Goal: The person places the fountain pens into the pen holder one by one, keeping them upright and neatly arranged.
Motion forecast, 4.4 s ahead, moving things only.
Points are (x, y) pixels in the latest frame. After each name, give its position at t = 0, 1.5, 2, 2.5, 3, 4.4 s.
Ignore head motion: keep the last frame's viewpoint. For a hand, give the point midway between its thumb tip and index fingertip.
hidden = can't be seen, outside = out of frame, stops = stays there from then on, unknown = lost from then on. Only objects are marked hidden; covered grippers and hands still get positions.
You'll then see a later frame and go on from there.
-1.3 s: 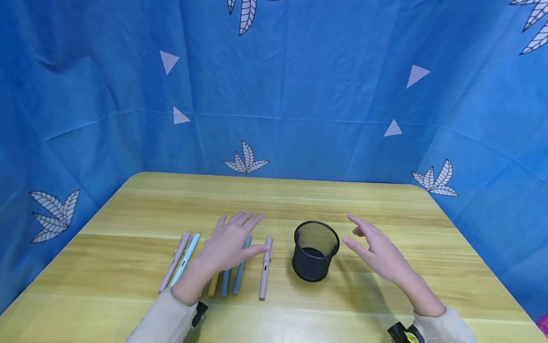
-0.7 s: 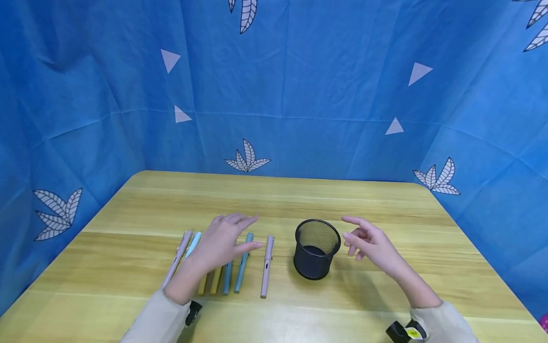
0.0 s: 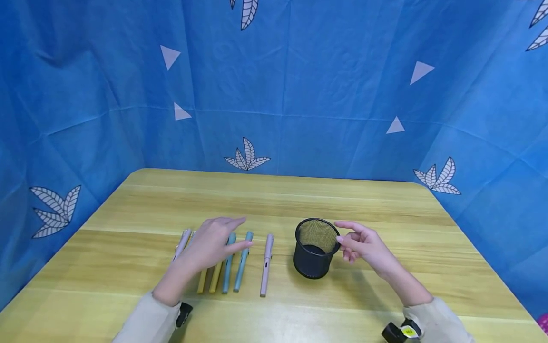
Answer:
left hand: (252, 230) (212, 232) (198, 233) (189, 236) (188, 239) (192, 244)

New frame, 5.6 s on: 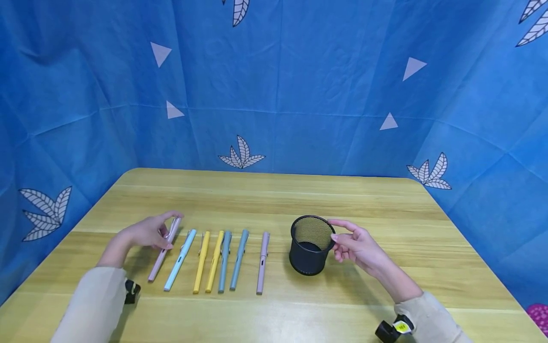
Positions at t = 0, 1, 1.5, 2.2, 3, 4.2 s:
lavender fountain pen: (165, 249) (178, 232) (187, 227) (200, 222) (216, 219) (237, 214)
left hand: (183, 231) (191, 212) (199, 208) (212, 202) (227, 199) (247, 194)

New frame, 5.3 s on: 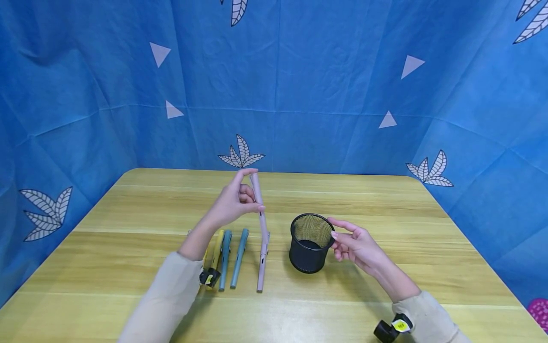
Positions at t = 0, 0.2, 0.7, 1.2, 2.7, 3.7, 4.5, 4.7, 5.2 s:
lavender fountain pen: (260, 208) (264, 205) (272, 201) (281, 199) (299, 207) (303, 225) (305, 227) (307, 229) (308, 231)
left hand: (263, 187) (265, 185) (271, 181) (279, 179) (299, 186) (306, 206) stops

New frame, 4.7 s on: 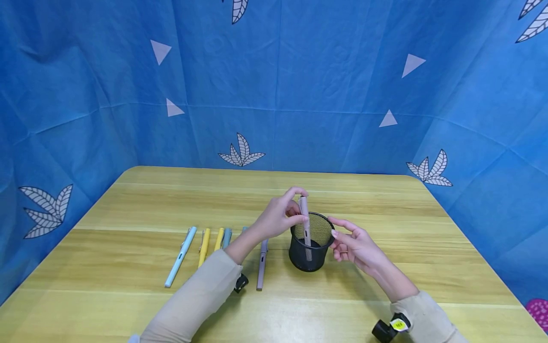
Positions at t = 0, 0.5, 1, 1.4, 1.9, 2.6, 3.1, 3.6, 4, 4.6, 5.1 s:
left hand: (309, 207) (309, 207) (311, 212) (311, 212) (308, 211) (310, 210) (306, 210) (302, 211) (300, 213) (295, 214) (289, 213)

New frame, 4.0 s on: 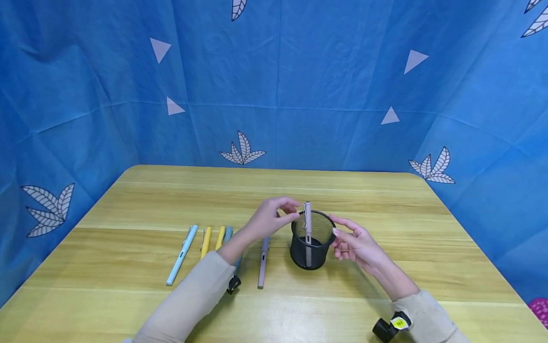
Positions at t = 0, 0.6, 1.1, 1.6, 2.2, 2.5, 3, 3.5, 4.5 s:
left hand: (301, 211) (296, 212) (290, 211) (282, 209) (274, 208) (269, 208) (260, 208) (251, 209) (235, 206)

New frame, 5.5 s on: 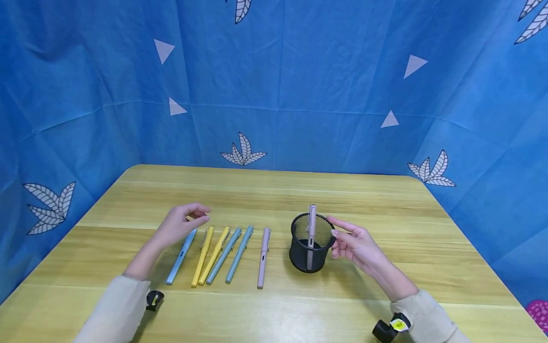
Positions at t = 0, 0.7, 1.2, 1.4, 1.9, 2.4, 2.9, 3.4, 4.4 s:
light blue fountain pen: (182, 254) (182, 254) (182, 254) (182, 254) (182, 254) (182, 250) (182, 251) (177, 252) (179, 242)
left hand: (213, 215) (201, 224) (198, 231) (196, 232) (198, 234) (199, 235) (200, 236) (196, 236) (197, 225)

